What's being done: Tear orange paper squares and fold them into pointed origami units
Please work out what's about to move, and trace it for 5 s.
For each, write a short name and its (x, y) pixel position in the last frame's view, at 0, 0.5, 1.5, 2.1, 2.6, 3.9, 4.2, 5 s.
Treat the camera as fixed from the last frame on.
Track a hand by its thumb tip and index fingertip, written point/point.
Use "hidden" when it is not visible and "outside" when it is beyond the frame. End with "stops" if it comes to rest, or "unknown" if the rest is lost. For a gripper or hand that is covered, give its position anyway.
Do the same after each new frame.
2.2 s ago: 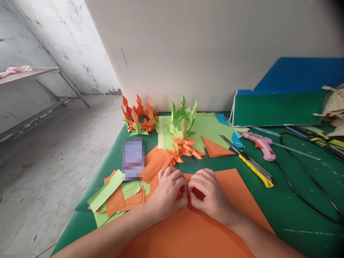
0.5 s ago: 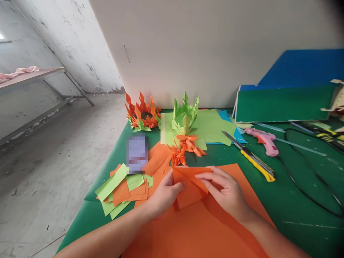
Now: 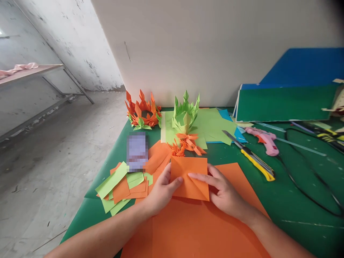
orange paper square: (190, 178) (192, 180) (192, 176) (193, 180) (194, 181) (198, 196) (192, 186) (191, 187)
left hand: (183, 175)/(183, 161) (192, 192)/(187, 167) (187, 178)/(185, 179) (184, 178)/(183, 179) (186, 180)/(190, 176) (191, 190)/(201, 189) (187, 183)/(194, 182) (188, 185)/(191, 184)
right hand: (206, 183)/(189, 174) (202, 180)/(196, 179) (202, 179)/(199, 184) (203, 175)/(211, 175) (205, 174)/(206, 179) (204, 175)/(203, 178) (204, 175)/(202, 167) (194, 188)/(186, 186)

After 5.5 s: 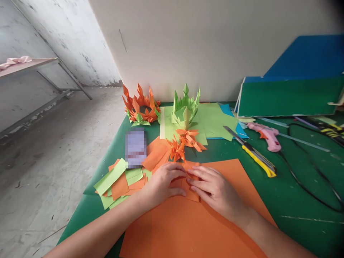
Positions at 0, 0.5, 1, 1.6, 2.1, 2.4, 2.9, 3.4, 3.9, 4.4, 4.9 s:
orange paper square: (188, 184) (188, 184) (188, 185) (189, 185) (191, 183) (191, 182) (192, 182) (191, 183) (191, 179) (191, 168) (192, 180)
left hand: (189, 195)/(190, 178) (188, 197)/(190, 177) (190, 200)/(190, 178) (187, 183)/(192, 180) (186, 184)/(192, 178) (186, 184)/(192, 178) (185, 184)/(192, 178) (186, 184)/(191, 179) (193, 196)/(190, 165) (182, 179)/(186, 162) (172, 185)/(185, 184)
right hand: (194, 184)/(185, 182) (193, 184)/(186, 182) (194, 185)/(187, 183) (194, 185)/(186, 184) (202, 172)/(201, 179) (203, 195)/(210, 206) (205, 177)/(204, 182) (202, 180)/(198, 180) (202, 174)/(197, 157) (209, 169)/(203, 163) (206, 188)/(199, 187)

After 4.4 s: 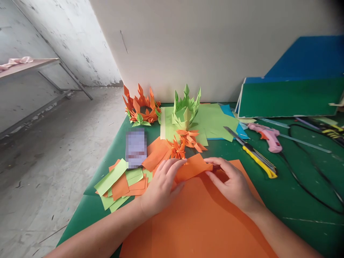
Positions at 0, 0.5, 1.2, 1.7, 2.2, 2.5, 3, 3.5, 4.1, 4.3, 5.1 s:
orange paper square: (192, 168) (193, 181) (192, 177) (192, 176) (192, 176) (191, 174) (191, 174) (191, 174) (191, 173) (191, 173) (194, 176)
left hand: (182, 180)/(186, 163) (172, 186)/(186, 185) (188, 185)/(186, 185) (188, 187)/(188, 183) (185, 183)/(186, 185) (185, 179)/(184, 181) (183, 179)/(185, 183) (183, 179)/(185, 184) (176, 198)/(191, 186) (177, 203)/(192, 185) (178, 199)/(190, 192)
right hand: (209, 170)/(204, 164) (207, 189)/(199, 188) (203, 187)/(202, 192) (204, 182)/(197, 182) (204, 181)/(202, 186) (203, 179)/(201, 182) (202, 176)/(201, 181) (202, 176)/(202, 182) (203, 176)/(203, 182) (203, 176)/(203, 182) (203, 185)/(214, 194)

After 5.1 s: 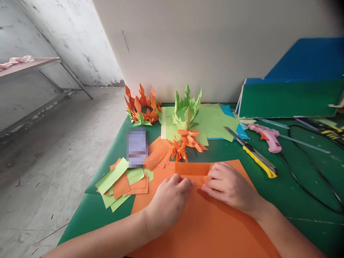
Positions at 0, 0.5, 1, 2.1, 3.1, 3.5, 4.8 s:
orange paper square: (195, 175) (193, 175) (194, 175) (195, 183) stops
left hand: (179, 198)/(191, 192) (176, 187)/(183, 190) (175, 186)/(185, 190) (186, 188)/(191, 191) (188, 189)/(194, 191) (184, 190)/(193, 191) (181, 191)/(191, 191)
right hand: (204, 184)/(214, 193) (206, 183)/(216, 194) (206, 181)/(214, 193) (205, 178)/(194, 176) (203, 183)/(196, 182) stops

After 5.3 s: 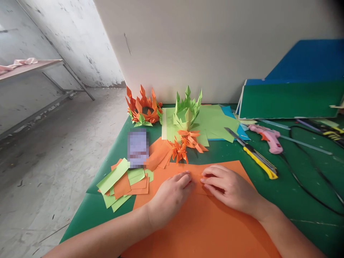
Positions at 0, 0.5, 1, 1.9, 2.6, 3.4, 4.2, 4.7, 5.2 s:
orange paper square: (197, 183) (200, 185) (200, 185) (195, 179) (195, 187) (189, 181) (193, 183) (195, 180) (195, 177)
left hand: (183, 193)/(196, 187) (186, 194)/(199, 186) (187, 194)/(200, 186) (185, 188)/(196, 183) (181, 181)/(184, 182) (187, 174)/(192, 171) (190, 175)/(194, 164) (192, 179)/(194, 164) (195, 185)/(197, 172)
right hand: (207, 183)/(203, 188) (210, 178)/(196, 175) (209, 179)/(196, 177) (202, 177)/(196, 176) (205, 182)/(207, 188) (199, 184)/(193, 184) (201, 184)/(195, 188) (200, 182)/(194, 183) (199, 180)/(196, 183)

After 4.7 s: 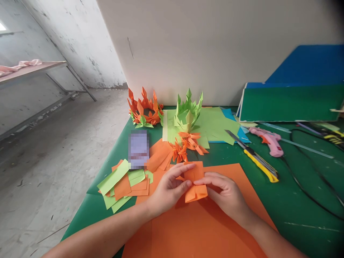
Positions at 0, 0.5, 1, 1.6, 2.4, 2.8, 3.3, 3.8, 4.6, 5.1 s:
orange paper square: (195, 182) (196, 179) (196, 183) (195, 193) (196, 189) (196, 188) (196, 186) (196, 184) (196, 184) (197, 181)
left hand: (192, 182)/(195, 166) (195, 187)/(198, 174) (192, 185)/(196, 171) (195, 187)/(193, 190) (191, 182)/(190, 184) (191, 181)/(190, 185) (188, 180)/(187, 182) (189, 176)/(188, 179) (188, 175)/(186, 178) (199, 192)/(189, 176)
right hand: (200, 184)/(194, 185) (199, 182)/(197, 186) (202, 179)/(206, 184) (198, 185)/(201, 190) (199, 187)/(202, 183) (202, 184)/(205, 188) (201, 182)/(204, 186) (199, 184)/(200, 181) (195, 191)/(204, 203) (201, 183)/(212, 197)

